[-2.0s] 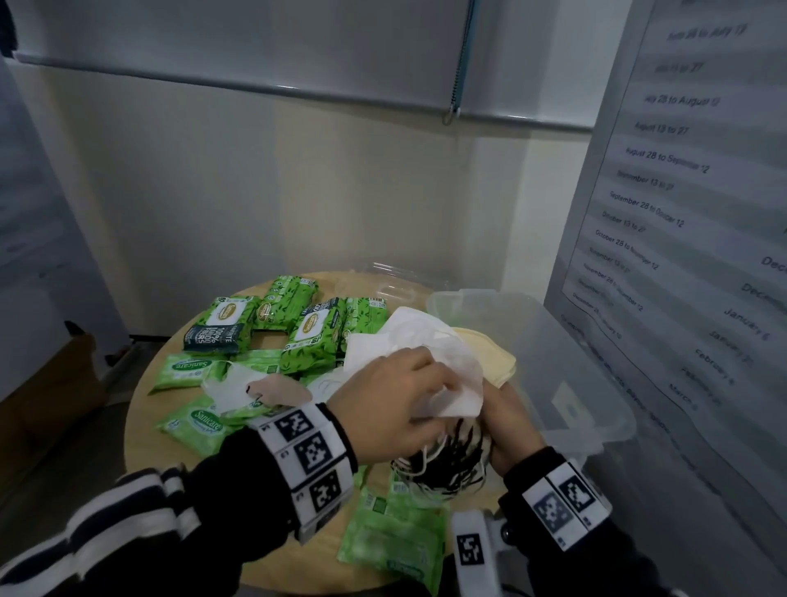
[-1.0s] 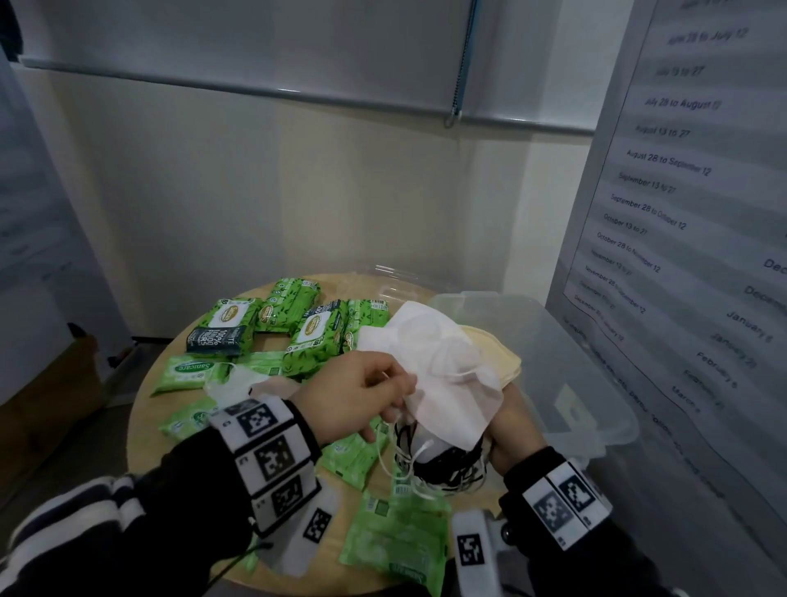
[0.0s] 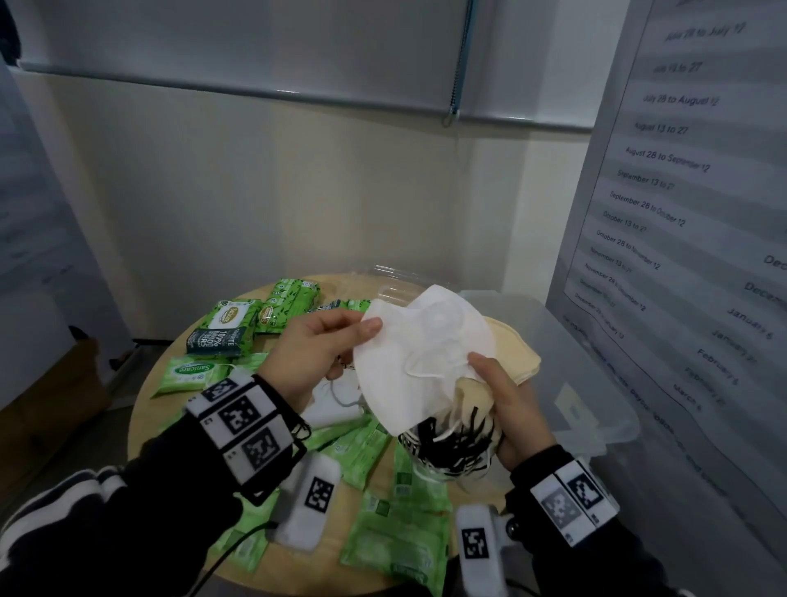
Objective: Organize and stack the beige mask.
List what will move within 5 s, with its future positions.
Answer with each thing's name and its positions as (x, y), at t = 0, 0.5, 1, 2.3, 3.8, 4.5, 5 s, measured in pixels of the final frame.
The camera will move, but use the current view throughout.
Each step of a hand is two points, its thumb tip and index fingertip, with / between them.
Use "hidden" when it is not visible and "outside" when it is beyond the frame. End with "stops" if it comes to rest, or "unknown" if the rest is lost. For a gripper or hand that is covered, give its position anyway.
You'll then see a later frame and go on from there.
white face mask: (400, 367) (376, 346) (350, 371) (394, 371) (360, 318) (420, 400) (414, 390)
left hand: (380, 325)/(378, 328) (371, 300)/(373, 290) (363, 326)/(382, 311) (409, 310)/(409, 316) (365, 264)/(380, 261) (446, 352)/(447, 331) (442, 338)/(441, 322)
right hand: (468, 356)/(463, 343) (474, 355)/(469, 338) (471, 356)/(466, 341) (471, 353)/(463, 348) (461, 356)/(465, 340) (464, 369)/(453, 345) (463, 351)/(443, 339)

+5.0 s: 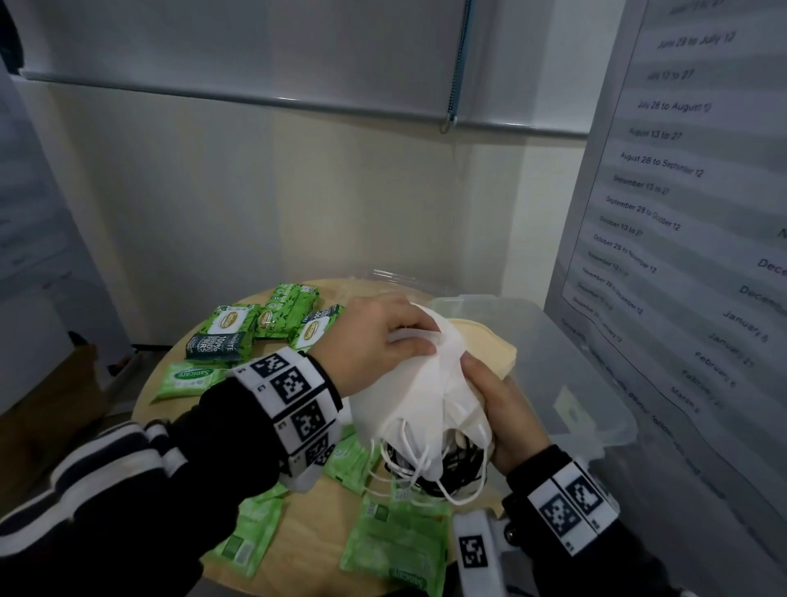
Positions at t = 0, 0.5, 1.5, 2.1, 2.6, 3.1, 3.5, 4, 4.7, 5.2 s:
stack of beige and white face masks: (467, 400) (471, 401) (469, 400) (447, 437) (450, 442) (429, 422) (422, 428) (422, 417) stops
white face mask: (412, 394) (393, 330) (408, 408) (377, 420) (381, 428) (335, 309) (390, 322) (383, 323) (378, 323) (384, 316)
left hand: (439, 342)/(438, 326) (397, 265)/(393, 259) (428, 353)/(419, 353) (428, 398)/(440, 379) (434, 409)/(437, 368) (319, 266)/(342, 272) (423, 367)/(408, 300) (421, 397)/(405, 303) (405, 364)/(393, 306) (418, 370)/(397, 302)
right hand: (460, 355)/(441, 343) (449, 370)/(447, 350) (445, 375)/(435, 350) (430, 402)/(417, 366) (430, 393)/(418, 380) (436, 401)/(427, 376) (413, 409)/(406, 374) (419, 405)/(420, 333) (425, 399)/(448, 321) (424, 396)/(447, 351)

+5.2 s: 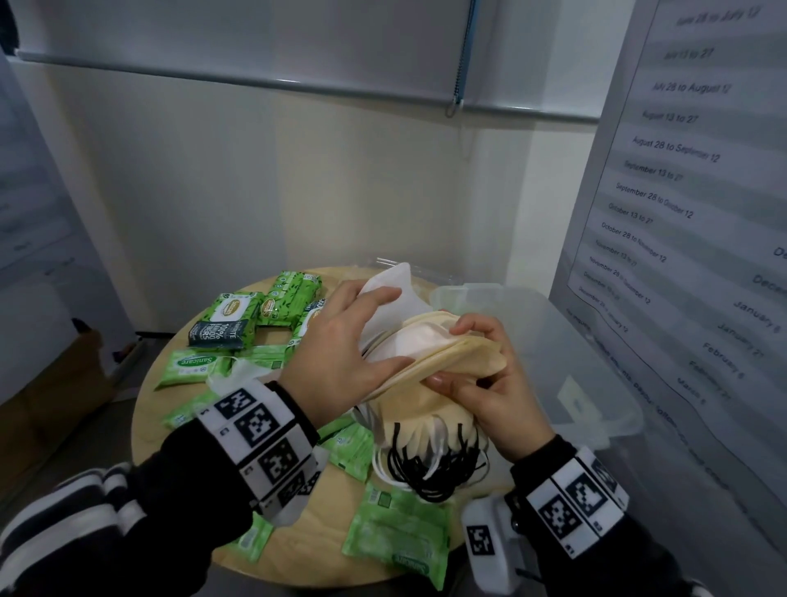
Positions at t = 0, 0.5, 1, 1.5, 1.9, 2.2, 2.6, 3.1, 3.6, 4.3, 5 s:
stack of beige and white face masks: (424, 400) (421, 398) (423, 389) (435, 400) (439, 401) (431, 406) (423, 407) (432, 390) (448, 393) (428, 408) (425, 405)
white face mask: (389, 303) (381, 297) (403, 295) (419, 326) (421, 330) (417, 333) (409, 326) (389, 302) (326, 317) (366, 337) (400, 307)
left hand: (422, 358)/(401, 289) (417, 351)/(400, 279) (430, 380)/(412, 294) (453, 400)/(440, 358) (427, 380)/(430, 364) (421, 357)/(414, 362) (404, 336)/(391, 342) (379, 312)/(363, 319) (309, 274)/(299, 283) (370, 313)/(376, 293) (404, 302)/(409, 285)
right hand: (429, 384)/(453, 339) (430, 385)/(449, 335) (430, 379)/(448, 320) (429, 390)/(446, 327) (426, 388)/(441, 328) (421, 395)/(435, 330) (425, 391)/(439, 332) (435, 366)/(439, 339) (467, 367)/(460, 346) (442, 388)/(432, 355) (436, 384)/(427, 337)

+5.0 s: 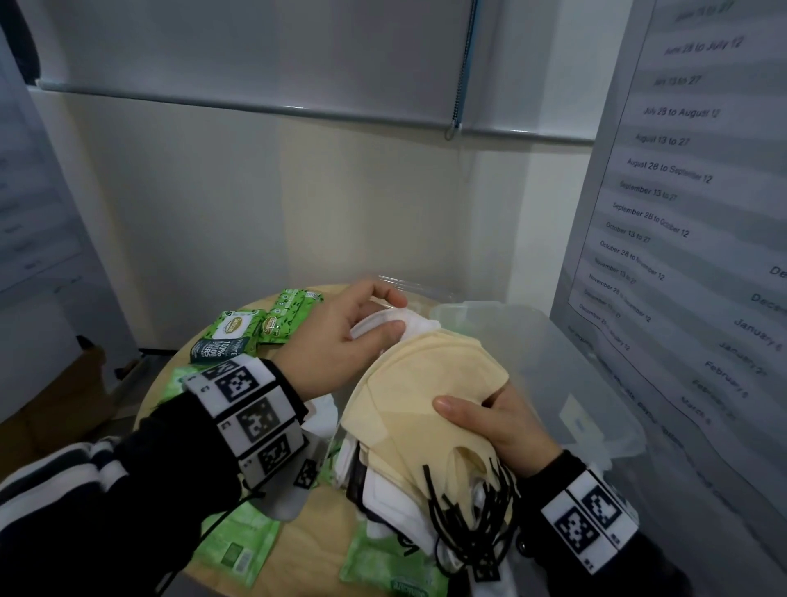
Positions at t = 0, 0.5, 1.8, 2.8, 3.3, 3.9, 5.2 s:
stack of beige and white face masks: (421, 425) (413, 419) (414, 418) (399, 399) (400, 399) (405, 405) (378, 400)
white face mask: (396, 326) (395, 325) (383, 320) (401, 318) (407, 314) (410, 328) (449, 354)
left hand: (400, 322)/(405, 305) (391, 310)/(378, 336) (372, 314)/(383, 330) (383, 355)/(389, 342) (403, 370)/(415, 323) (388, 349)/(407, 338) (361, 383)/(361, 360)
right hand: (431, 404)/(423, 357) (428, 404)/(417, 366) (420, 395)/(423, 365) (481, 389)/(437, 362) (456, 380)/(442, 395) (444, 367)/(422, 370) (432, 374)/(432, 352)

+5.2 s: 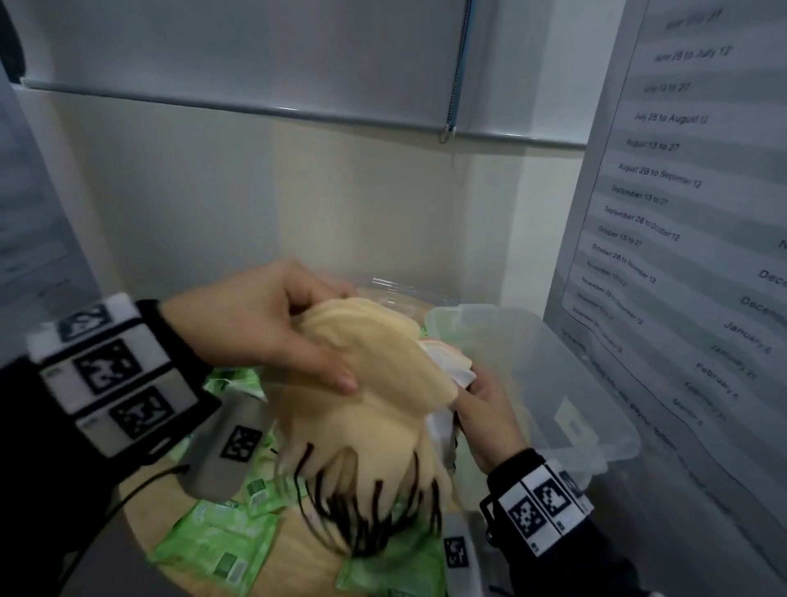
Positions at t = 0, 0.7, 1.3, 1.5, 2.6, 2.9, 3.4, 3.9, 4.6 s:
stack of beige and white face masks: (375, 406) (412, 414) (408, 430) (408, 430) (420, 420) (418, 419) (416, 424) (420, 429) (405, 410)
white face mask: (449, 361) (435, 350) (422, 363) (421, 368) (431, 369) (426, 368) (424, 373) (430, 398) hidden
left hand: (360, 392)/(359, 368) (412, 390)/(425, 369) (405, 387)/(413, 380) (394, 388)/(411, 383) (395, 368)/(421, 366) (393, 373)/(417, 369) (400, 389)/(411, 381) (395, 404)/(413, 405) (387, 385)/(397, 365)
right hand: (429, 379)/(429, 356) (424, 377)/(389, 349) (458, 355)/(408, 362) (440, 370)/(417, 372) (442, 363)/(406, 348) (441, 372)/(407, 351) (438, 356)/(397, 355) (424, 365)/(392, 354) (438, 379)/(422, 375)

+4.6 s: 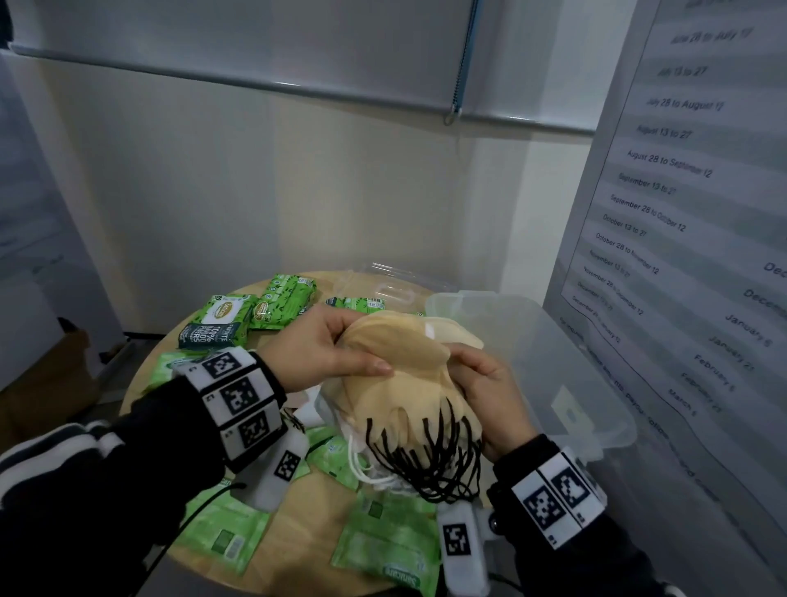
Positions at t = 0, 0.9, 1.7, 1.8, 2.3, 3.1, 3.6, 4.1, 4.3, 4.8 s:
stack of beige and white face masks: (406, 394) (402, 388) (393, 404) (392, 405) (375, 422) (378, 394) (382, 404) (393, 403) stops
left hand: (389, 368)/(399, 349) (401, 367)/(401, 343) (397, 365)/(395, 354) (396, 367)/(393, 353) (375, 390)/(378, 380) (364, 363)/(366, 367) (383, 352)/(388, 370) (384, 405)/(383, 306) (384, 400)/(400, 334) (377, 345)/(394, 327)
right hand: (439, 364)/(424, 359) (410, 389)/(407, 381) (403, 413)/(399, 406) (401, 418)/(398, 408) (389, 427)/(384, 418) (392, 352)/(389, 329) (382, 362)/(393, 358) (398, 368)/(378, 370) (397, 367)/(369, 367) (395, 369)/(378, 367)

